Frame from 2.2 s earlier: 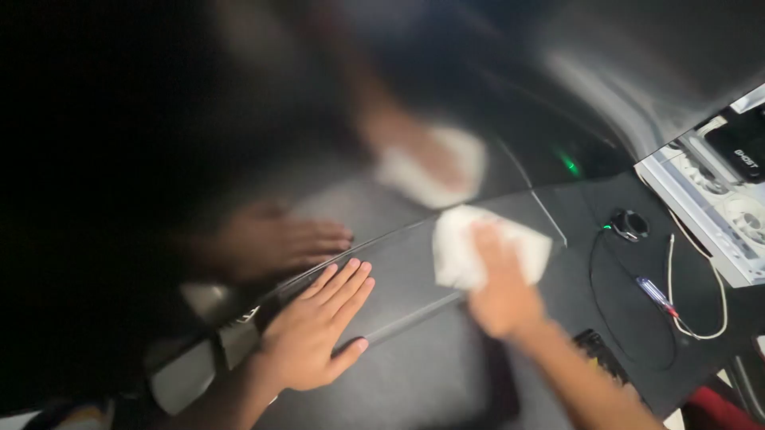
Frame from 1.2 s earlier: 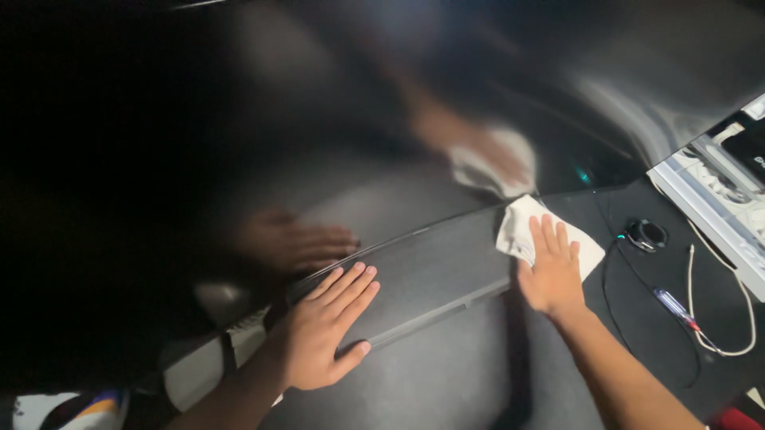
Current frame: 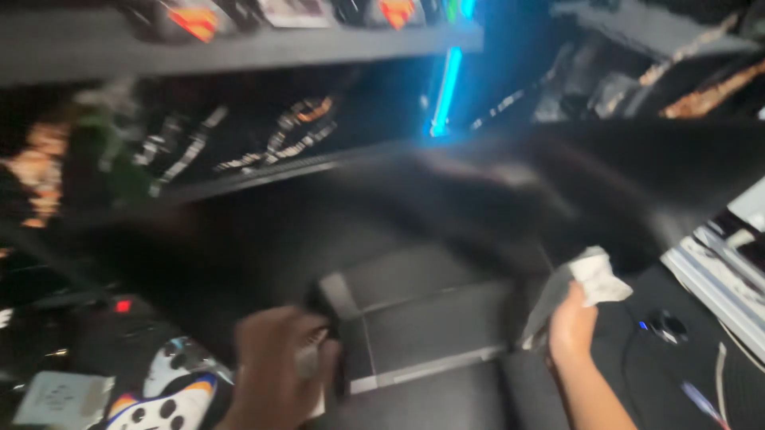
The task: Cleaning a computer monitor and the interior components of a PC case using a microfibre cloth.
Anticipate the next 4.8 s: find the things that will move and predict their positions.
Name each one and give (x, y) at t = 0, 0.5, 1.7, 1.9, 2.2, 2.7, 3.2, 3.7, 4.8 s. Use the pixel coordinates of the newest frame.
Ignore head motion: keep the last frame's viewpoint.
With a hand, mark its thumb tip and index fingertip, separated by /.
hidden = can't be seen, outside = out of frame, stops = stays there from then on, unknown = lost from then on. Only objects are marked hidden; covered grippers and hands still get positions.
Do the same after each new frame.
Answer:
white microfibre cloth: (586, 284) (311, 197) (65, 298) (366, 185) (99, 255) (160, 218) outside outside outside
left hand: (329, 348)/(318, 323) outside outside outside outside outside outside (33, 389)/outside (4, 358)/outside
right hand: (576, 282)/(559, 281) (306, 222)/(346, 170) (87, 349)/(70, 261) (346, 211)/(346, 208) (66, 308)/(27, 214) (144, 261)/(91, 179) outside outside outside

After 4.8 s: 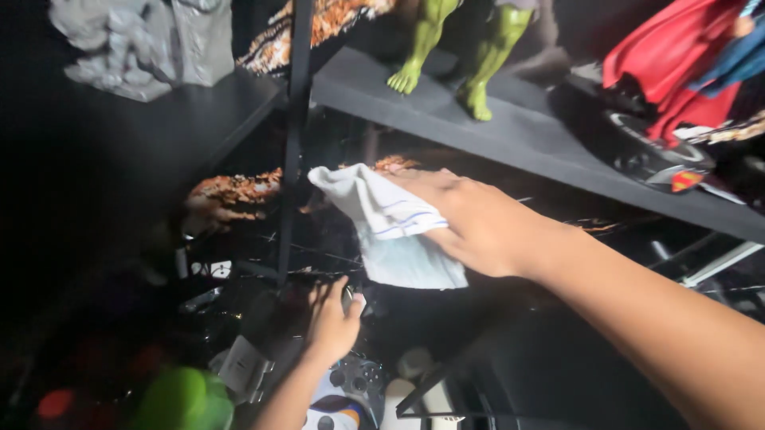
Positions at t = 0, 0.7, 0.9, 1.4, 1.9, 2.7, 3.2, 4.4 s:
white microfibre cloth: (392, 229) outside outside outside outside outside outside outside
left hand: (359, 298)/(346, 277) (716, 334)/(722, 256) (739, 349)/(753, 271) outside outside outside outside outside
right hand: (414, 224)/(387, 182) outside outside outside outside outside outside outside

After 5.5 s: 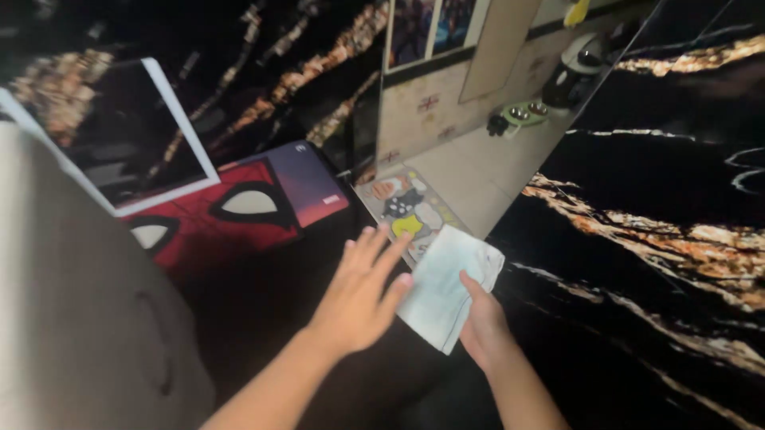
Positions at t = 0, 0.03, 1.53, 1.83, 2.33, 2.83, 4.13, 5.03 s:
white microfibre cloth: (449, 284) (455, 287) (490, 285) (507, 196) (473, 193) (460, 261) (341, 173) hidden
left hand: (408, 281)/(405, 236) (408, 273)/(406, 229) (504, 205)/(495, 147) (404, 218)/(402, 218) (439, 226)/(449, 242) (469, 226)/(453, 178) (204, 188)/(228, 155) unknown
right hand: (468, 275)/(451, 266) (471, 276)/(456, 269) (495, 264)/(479, 265) (537, 191)/(520, 185) (492, 189)/(466, 189) (467, 244)/(450, 239) (336, 139)/(319, 125) unknown

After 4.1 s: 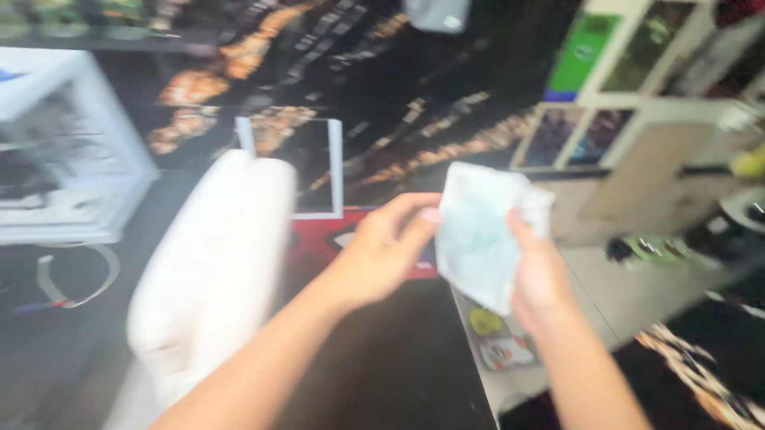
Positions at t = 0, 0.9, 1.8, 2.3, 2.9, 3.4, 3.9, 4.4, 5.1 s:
white microfibre cloth: (488, 236) outside hidden hidden hidden hidden hidden hidden hidden
left hand: (437, 218)/(442, 202) outside unknown
right hand: (515, 211)/(493, 199) outside unknown

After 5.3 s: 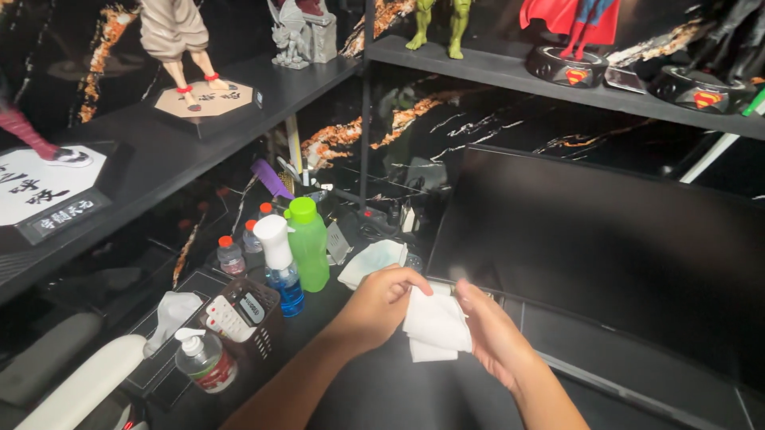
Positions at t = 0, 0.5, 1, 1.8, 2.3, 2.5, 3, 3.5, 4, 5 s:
white paper tissue: (436, 322) (449, 325) (450, 326) (266, 306) (264, 303) (267, 303) (274, 308) (272, 307) (272, 308) (385, 309)
left hand: (416, 294)/(430, 293) (416, 300)/(432, 302) (357, 306)/(361, 303) (228, 337)/(242, 289) (231, 341)/(247, 288) (235, 347)/(248, 288) (237, 343)/(252, 294) (236, 341)/(251, 291) (241, 347)/(253, 291) (351, 301)/(348, 282)
right hand: (461, 285)/(452, 295) (457, 313)/(440, 302) (465, 319)/(451, 319) (290, 299)/(284, 304) (289, 299)/(276, 296) (292, 300)/(279, 297) (295, 303)/(282, 300) (294, 302)/(281, 300) (294, 303)/(281, 301) (404, 308)/(392, 306)

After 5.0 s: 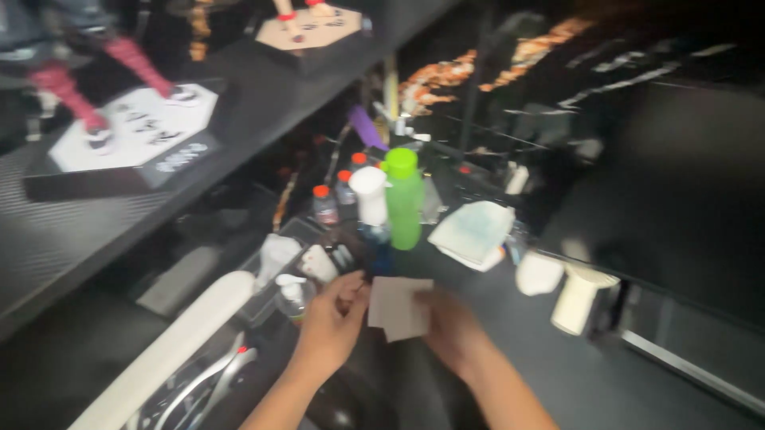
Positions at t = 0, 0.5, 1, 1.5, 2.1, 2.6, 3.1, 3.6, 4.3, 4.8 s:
white paper tissue: (400, 307) (693, 385) outside hidden hidden hidden hidden hidden hidden hidden
left hand: (362, 294)/(357, 273) (677, 348)/(685, 354) outside unknown
right hand: (422, 297)/(409, 295) (747, 392)/(697, 364) outside unknown

